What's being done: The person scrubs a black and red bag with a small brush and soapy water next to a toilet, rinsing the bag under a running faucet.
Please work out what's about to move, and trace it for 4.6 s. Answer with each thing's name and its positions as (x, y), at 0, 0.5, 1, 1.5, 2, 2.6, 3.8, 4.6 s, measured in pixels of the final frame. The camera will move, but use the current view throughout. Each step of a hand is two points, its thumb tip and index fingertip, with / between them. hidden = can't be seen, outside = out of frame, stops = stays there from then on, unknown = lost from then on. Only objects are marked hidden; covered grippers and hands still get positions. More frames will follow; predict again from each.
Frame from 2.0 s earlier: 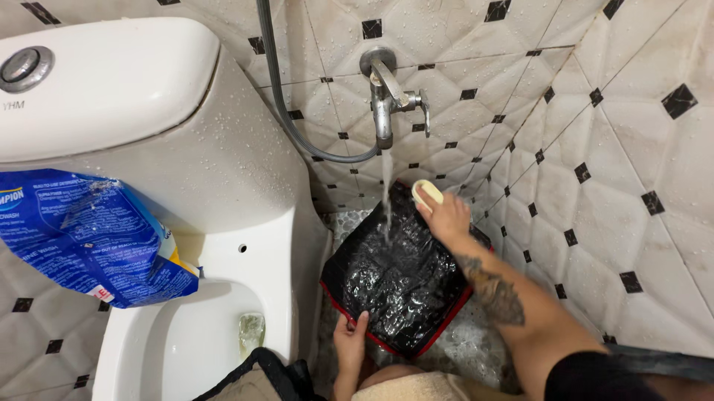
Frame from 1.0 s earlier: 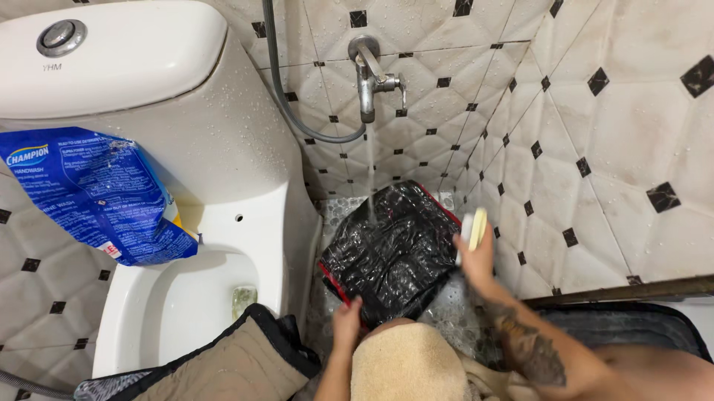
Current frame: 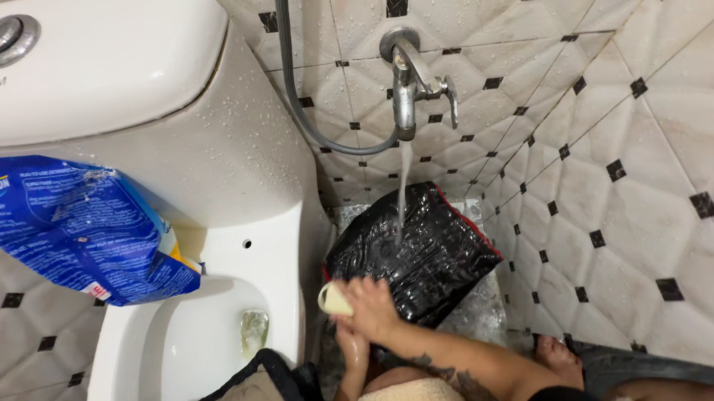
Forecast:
black and pink floral bag with red trim: (411, 254) (408, 257) (403, 256) (408, 261) (401, 268) (401, 268) (422, 259) (396, 261)
small cream scrub brush: (337, 300) (347, 310) (383, 292) (374, 251) (391, 239) (465, 188) (481, 218) (482, 234)
left hand: (355, 309)/(352, 301) (351, 312)/(351, 304) (354, 308)/(350, 302) (355, 306)/(352, 300) (353, 309)/(348, 301) (341, 304)/(339, 303) (372, 259)/(367, 272) (367, 320)/(349, 320)
right hand: (352, 294)/(365, 266) (361, 315)/(368, 285) (385, 300)/(404, 273) (376, 267)/(389, 243) (385, 260)/(403, 234) (453, 206)/(475, 183) (465, 212)/(477, 206) (468, 227)/(482, 218)

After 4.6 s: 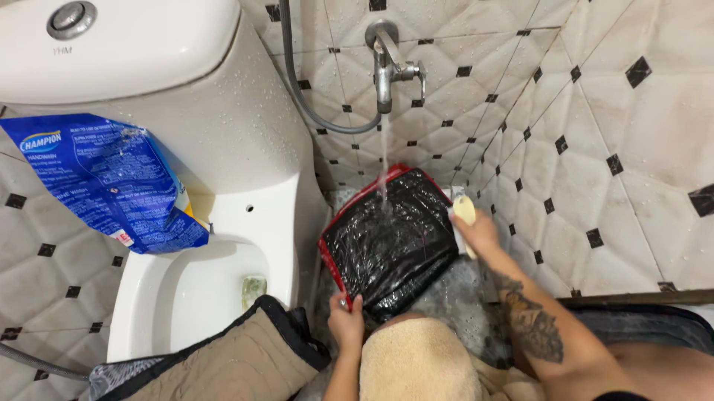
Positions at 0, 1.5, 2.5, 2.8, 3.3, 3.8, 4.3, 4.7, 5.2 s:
black and pink floral bag with red trim: (387, 241) (402, 241) (402, 238) (397, 236) (397, 243) (402, 258) (405, 252) (400, 253) (408, 242)
small cream scrub brush: (465, 218) (344, 279) (380, 258) (450, 204) (450, 207) (422, 194) (409, 202) (440, 196) (471, 199)
left hand: (359, 291)/(343, 292) (355, 294)/(360, 293) (355, 292)/(361, 297) (359, 269)/(353, 269) (358, 284)/(356, 295) (361, 287)/(360, 282) (366, 285)/(366, 284) (364, 284)/(363, 285) (379, 284)/(374, 284)
right hand: (452, 211)/(466, 204) (345, 282)/(358, 253) (378, 267)/(397, 244) (436, 217)/(462, 198) (438, 224)/(461, 195) (402, 208)/(423, 203) (386, 220)/(409, 208) (416, 203)/(439, 197) (450, 203)/(476, 193)

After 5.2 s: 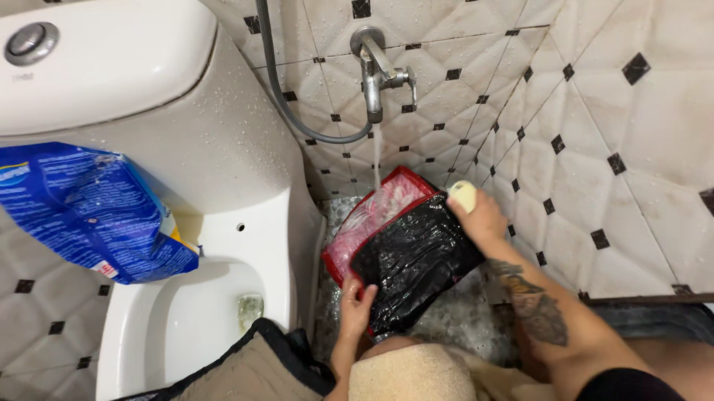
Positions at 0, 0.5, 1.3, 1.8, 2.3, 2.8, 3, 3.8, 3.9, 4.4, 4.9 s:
black and pink floral bag with red trim: (402, 245) (401, 251) (404, 246) (392, 234) (384, 235) (389, 233) (387, 240) (386, 245) (387, 241) (388, 240) (392, 236)
small cream scrub brush: (463, 198) (448, 220) (488, 146) (472, 225) (428, 217) (386, 241) (396, 229) (400, 200) (394, 197) (374, 215) (372, 255)
left hand: (375, 290)/(370, 290) (361, 281)/(347, 279) (285, 228)/(304, 235) (361, 284)/(359, 293) (362, 290)/(356, 295) (359, 302)/(361, 302) stops
right hand: (443, 204)/(468, 191) (427, 214)/(443, 205) (478, 121)/(478, 118) (462, 210)/(466, 206) (420, 235)/(436, 204) (379, 260)/(393, 232) (377, 255)/(395, 232) (380, 225)/(395, 203) (380, 222)/(392, 199) (359, 234)/(377, 209) (362, 274)/(376, 241)

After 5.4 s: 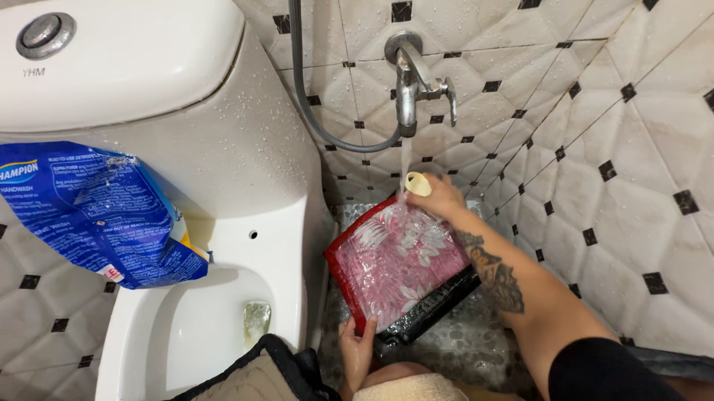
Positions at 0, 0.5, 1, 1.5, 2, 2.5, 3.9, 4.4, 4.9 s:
black and pink floral bag with red trim: (398, 258) (410, 255) (431, 260) (423, 269) (423, 271) (427, 272) (418, 255) stops
small cream scrub brush: (419, 186) (478, 194) (366, 284) (378, 229) (376, 225) (394, 220) (360, 270) (344, 295) (355, 285)
left hand: (373, 319)/(369, 316) (369, 308)/(363, 307) (368, 318)/(366, 319) (374, 322)/(373, 328) (374, 321)/(372, 327) (380, 313)/(364, 304) (368, 297)/(360, 288) stops
right hand: (406, 204)/(423, 181) (467, 206)/(490, 190) (368, 286)/(378, 260) (367, 251)/(381, 226) (364, 244)/(379, 221) (387, 212)/(392, 218) (368, 267)/(384, 251) (356, 289)/(358, 270) (365, 281)/(380, 274)

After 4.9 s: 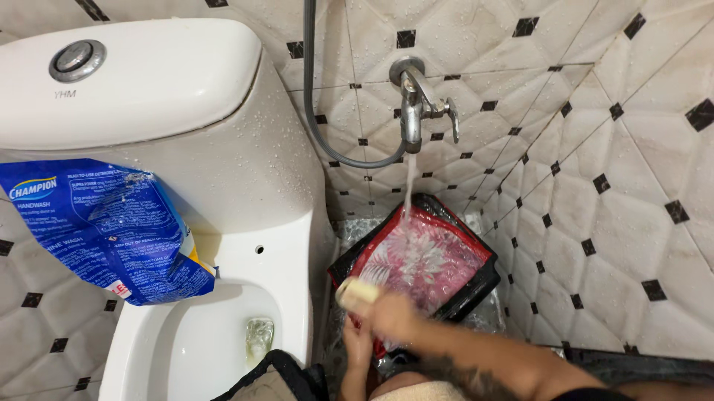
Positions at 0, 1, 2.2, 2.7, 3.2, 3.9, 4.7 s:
black and pink floral bag with red trim: (417, 265) (408, 275) (414, 263) (402, 270) (423, 244) (415, 274) (412, 278)
small cream scrub brush: (358, 295) (427, 236) (365, 315) (452, 239) (505, 202) (484, 237) (401, 229)
left hand: (369, 312)/(363, 303) (368, 310)/(362, 299) (367, 310)/(364, 301) (392, 341)/(378, 334) (369, 259)/(321, 261) (378, 311)/(347, 305) (361, 298)/(355, 301)
right hand: (368, 291)/(383, 285) (420, 258)/(441, 239) (393, 287)/(398, 272) (447, 256)/(466, 239) (507, 194)/(490, 200) (471, 231)/(482, 235) (408, 219)/(394, 219)

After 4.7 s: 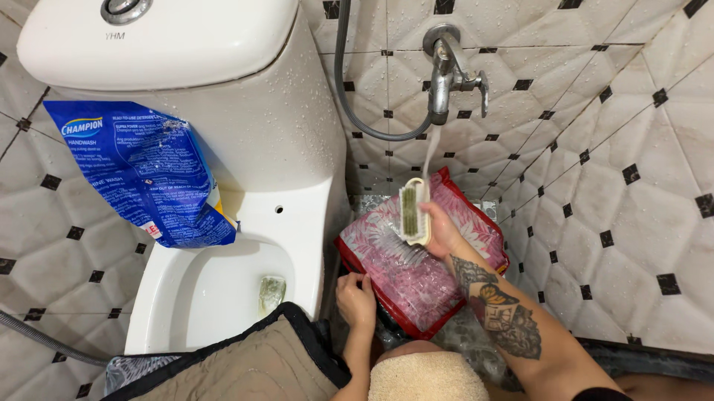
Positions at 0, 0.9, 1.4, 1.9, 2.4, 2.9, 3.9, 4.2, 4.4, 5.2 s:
black and pink floral bag with red trim: (419, 261) (417, 267) (416, 269) (419, 268) (422, 265) (425, 263) (405, 248) (412, 245) (407, 253) (417, 235)
small cream scrub brush: (414, 212) (442, 199) (417, 194) (405, 208) (390, 219) (374, 249) (444, 201) (349, 294) (437, 200) (386, 289)
left hand: (368, 275)/(362, 278) (362, 289)/(362, 286) (362, 291)/(362, 291) (363, 292)/(361, 289) (363, 292)/(359, 286) (362, 293)/(357, 285) (373, 283)/(364, 283) (378, 296)/(373, 291) stops
right hand: (422, 202)/(407, 201) (415, 230)/(435, 220) (403, 215)/(411, 205) (388, 230)/(406, 218) (384, 238)/(394, 228) (374, 264)/(393, 251) (435, 213)/(443, 185) (364, 281)/(376, 266) (417, 218)/(433, 211) (387, 299)/(392, 283)

